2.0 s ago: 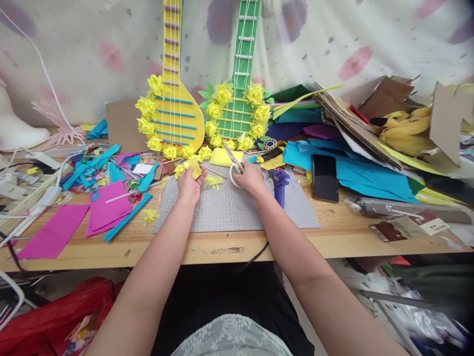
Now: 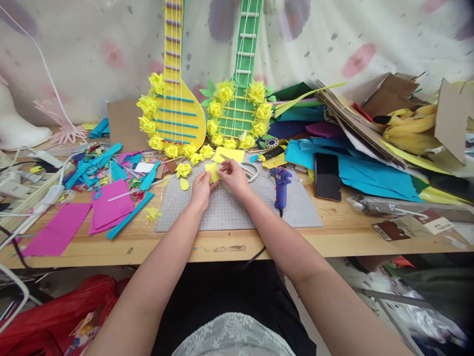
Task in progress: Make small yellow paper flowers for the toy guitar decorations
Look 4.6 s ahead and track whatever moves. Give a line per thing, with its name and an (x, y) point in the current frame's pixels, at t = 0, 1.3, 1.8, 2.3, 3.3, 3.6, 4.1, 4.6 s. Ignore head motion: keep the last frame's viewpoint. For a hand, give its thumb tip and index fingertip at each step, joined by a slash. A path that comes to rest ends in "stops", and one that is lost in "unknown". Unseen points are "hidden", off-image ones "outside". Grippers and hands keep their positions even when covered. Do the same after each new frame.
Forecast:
left hand: (210, 171)/(215, 170) (208, 169)/(212, 168) (213, 169)/(216, 170) (215, 170)/(218, 171) (221, 172)/(224, 173) stops
right hand: (218, 172)/(220, 166) (220, 171)/(224, 171) (218, 174)/(219, 174) (215, 174)/(217, 175) (222, 171)/(220, 170) (222, 170)/(222, 169) (222, 169)/(221, 162) (222, 169)/(219, 169)

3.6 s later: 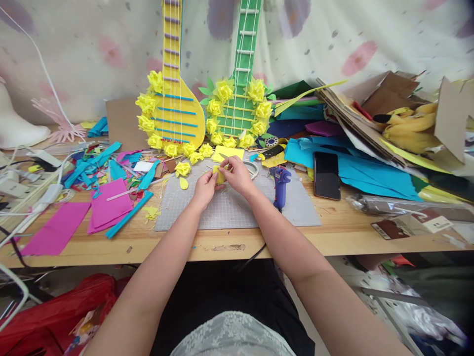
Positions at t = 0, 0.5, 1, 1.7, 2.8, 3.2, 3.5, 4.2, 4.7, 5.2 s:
white-handled scissors: (247, 166) (247, 166) (247, 166) (247, 166) (247, 166) (247, 166) (247, 166) (233, 165) (225, 166) (217, 176)
small yellow paper piece: (219, 175) (219, 175) (220, 176) (218, 179) (220, 180) (221, 180) (220, 179) (212, 173) (193, 165) (196, 167)
left hand: (221, 171)/(222, 174) (220, 171)/(222, 174) (221, 171)/(223, 174) (216, 173)/(220, 173) (220, 174)/(225, 177) (224, 176)/(226, 177) (223, 175)/(223, 176) (214, 171)/(214, 173) (196, 164)/(196, 165) (198, 167)/(196, 169)
right hand: (222, 169)/(221, 168) (221, 168)/(220, 161) (221, 168)/(219, 168) (221, 172)/(220, 161) (221, 174)/(220, 167) (221, 171)/(222, 165) (221, 168)/(224, 163) (244, 170)/(240, 165) (222, 173)/(230, 169) (217, 185)/(224, 182)

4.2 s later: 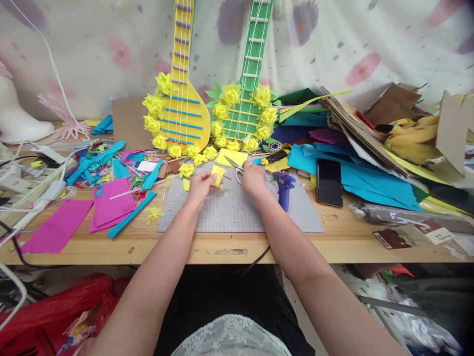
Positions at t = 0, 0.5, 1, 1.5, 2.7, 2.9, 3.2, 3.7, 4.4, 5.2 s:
white-handled scissors: (238, 168) (231, 169) (223, 179) (224, 179) (233, 158) (237, 158) (237, 161) (233, 162) (221, 176) (221, 175)
small yellow paper piece: (217, 176) (199, 167) (201, 169) (202, 172) (213, 171) (213, 168) (212, 167) (203, 162) stops
left hand: (219, 174)/(218, 176) (201, 167)/(201, 167) (203, 169)/(201, 171) (205, 170)/(202, 171) (218, 174)/(218, 172) (218, 169)/(216, 169) (218, 169)/(216, 168) (208, 162)/(205, 161) (203, 162)/(200, 160) (204, 164)/(201, 162)
right hand: (248, 174)/(244, 168) (227, 176)/(234, 173) (222, 188)/(228, 185) (223, 187)/(229, 188) (219, 172)/(229, 166) (221, 166)/(230, 165) (221, 165)/(230, 166) (224, 163)/(229, 170) (214, 185)/(223, 185) (214, 183)/(225, 185)

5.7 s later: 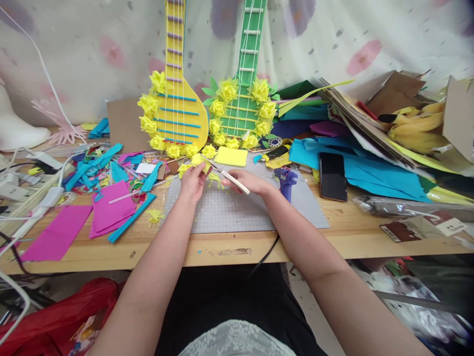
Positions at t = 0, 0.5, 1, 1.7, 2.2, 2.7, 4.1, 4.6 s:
white-handled scissors: (225, 175) (226, 175) (229, 177) (230, 177) (236, 158) (236, 157) (245, 158) (245, 156)
small yellow paper piece: (201, 164) (202, 167) (203, 170) (206, 172) (217, 172) (216, 170) (217, 165) (221, 164)
left hand: (205, 163)/(203, 161) (205, 166)/(202, 164) (206, 169)/(205, 166) (211, 173)/(209, 169) (225, 175)/(221, 171) (222, 171)/(220, 169) (221, 168)/(218, 169) (225, 168)/(223, 169)
right hand: (220, 184)/(230, 185) (223, 185)/(232, 187) (227, 187)/(238, 187) (228, 188)/(239, 188) (223, 174)/(230, 171) (221, 173)/(230, 165) (228, 168)/(235, 164) (226, 165)/(235, 162)

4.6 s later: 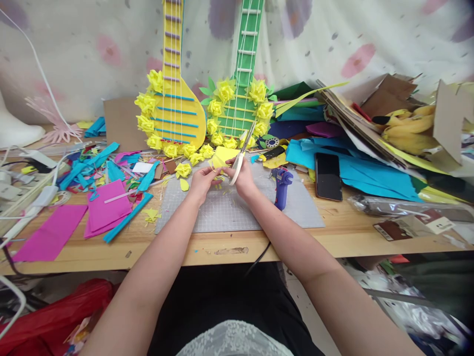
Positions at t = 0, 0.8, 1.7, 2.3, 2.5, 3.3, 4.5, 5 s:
white-handled scissors: (241, 156) (224, 174) (224, 172) (228, 174) (229, 174) (231, 176) (232, 165) (236, 164)
small yellow paper piece: (218, 163) (199, 157) (202, 157) (206, 164) (206, 164) (206, 169) (188, 157) (216, 168)
left hand: (222, 168)/(220, 169) (202, 158)/(200, 158) (206, 161)/(204, 161) (209, 163)/(205, 165) (209, 164)/(206, 165) (209, 168)/(207, 168) (191, 157)/(192, 158) (219, 168)/(215, 170)
right hand: (223, 165)/(232, 162) (216, 186)/(224, 180) (218, 179)/(230, 183) (224, 183)/(235, 184) (225, 184)/(236, 183) (228, 186)/(240, 186) (227, 172)/(237, 174) (239, 168)/(243, 160)

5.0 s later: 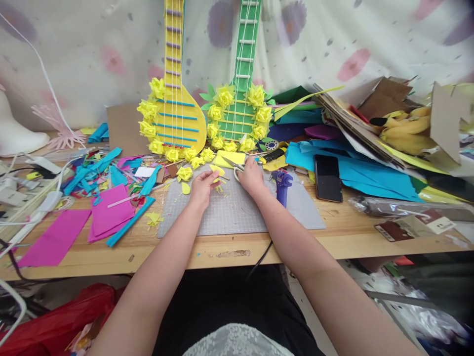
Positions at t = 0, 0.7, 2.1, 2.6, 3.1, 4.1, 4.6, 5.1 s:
small yellow paper piece: (217, 171) (222, 171) (226, 170) (226, 171) (226, 172) (219, 178) (219, 177) (221, 181)
bunch of yellow paper scraps: (219, 185) (219, 184) (137, 173) (136, 188) stops
yellow paper flower on a stick: (184, 173) (184, 173) (184, 173) (184, 173) (184, 173) (184, 173) (188, 172) (206, 167)
left hand: (220, 171)/(216, 173) (222, 175)/(219, 175) (145, 177)/(139, 172) (182, 182)/(180, 180) (200, 183)/(200, 177) unknown
right hand: (239, 171)/(244, 163) (223, 175)/(230, 166) (230, 173)/(237, 166) (230, 174)/(237, 166) (230, 174)/(237, 166) (226, 180)/(223, 170) (226, 179)/(224, 171) (230, 180)/(226, 177)

